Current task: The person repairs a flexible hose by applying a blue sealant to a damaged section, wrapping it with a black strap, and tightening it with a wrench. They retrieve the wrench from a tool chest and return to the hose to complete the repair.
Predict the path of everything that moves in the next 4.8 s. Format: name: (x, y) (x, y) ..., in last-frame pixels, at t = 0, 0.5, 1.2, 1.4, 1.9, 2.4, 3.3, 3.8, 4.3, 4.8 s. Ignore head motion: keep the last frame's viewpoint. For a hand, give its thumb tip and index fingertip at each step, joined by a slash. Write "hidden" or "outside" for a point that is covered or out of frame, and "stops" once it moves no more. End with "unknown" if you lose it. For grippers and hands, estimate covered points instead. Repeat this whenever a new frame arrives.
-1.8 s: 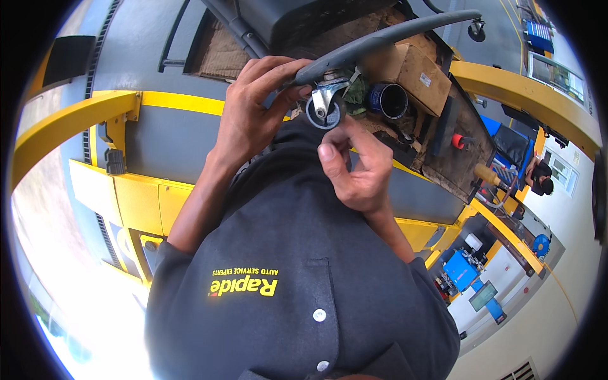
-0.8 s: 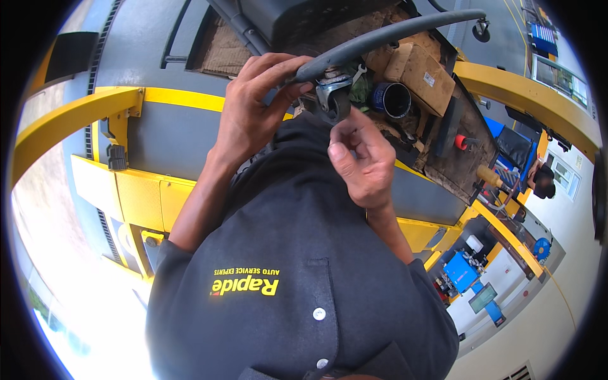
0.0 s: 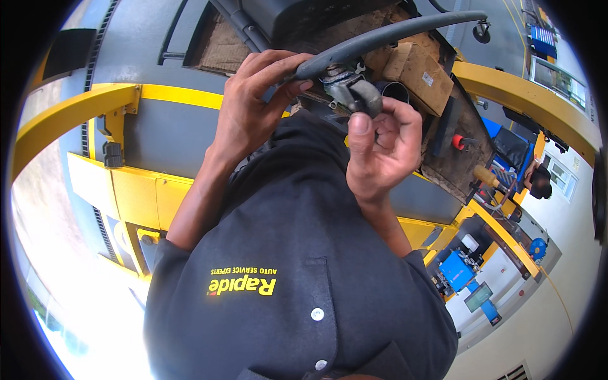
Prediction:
right hand: (348, 116)/(375, 104) (338, 160)/(330, 117) (339, 135)/(354, 88) (329, 162)/(333, 113) (353, 151)/(365, 97) (347, 143)/(358, 100) (321, 163)/(322, 115) (330, 145)/(346, 96) (325, 165)/(327, 116) (335, 143)/(363, 107)

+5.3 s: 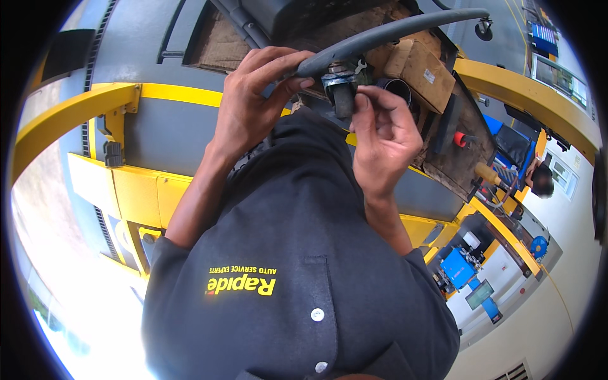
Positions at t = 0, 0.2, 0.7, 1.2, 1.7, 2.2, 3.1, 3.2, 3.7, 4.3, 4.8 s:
black tiered utility cart with caster wheels: (319, 17) (322, 17) outside outside outside outside outside outside outside outside outside
left hand: (304, 83)/(312, 57) (303, 81)/(310, 58) (267, 62)/(297, 69) (116, 28)/(161, 30) unknown
right hand: (358, 99)/(361, 90) (318, 143)/(322, 125) (477, 36)/(500, 23) outside outside outside (486, 46)/(444, 43) (459, 34)/(419, 37) (397, 11)/(362, 24) (420, 37)/(381, 16) (397, 46)/(393, 22)

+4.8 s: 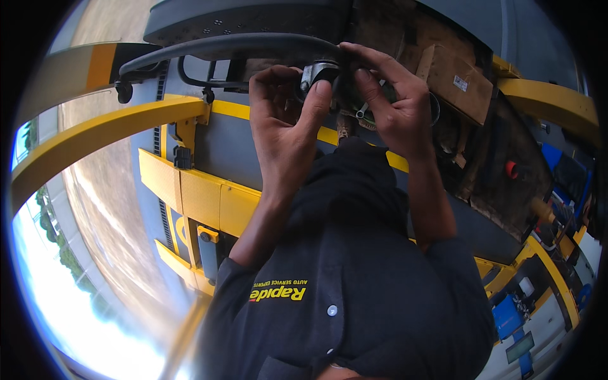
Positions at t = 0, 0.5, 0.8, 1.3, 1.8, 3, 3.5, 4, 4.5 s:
black tiered utility cart with caster wheels: (249, 27) (286, 23) (288, 23) (288, 23) (283, 23) (237, 29) stops
thin applicator stick with blue-coated tip: hidden hidden hidden (440, 104) (449, 103) (392, 75) (388, 78) (397, 74) (395, 71)
left hand: (325, 87)/(294, 73) (294, 82)/(296, 66) (282, 80)/(293, 65) (281, 80)/(291, 69) (291, 82)/(296, 72) (331, 90)/(302, 68) (338, 94)/(310, 69) stops
right hand: (363, 69)/(351, 46) (455, 106)/(455, 101) (431, 117)/(430, 109) (444, 106)/(445, 103) (466, 114)/(467, 110) (427, 96)/(447, 81) (424, 100)/(448, 85) (429, 90)/(451, 74) (428, 83)/(448, 71)

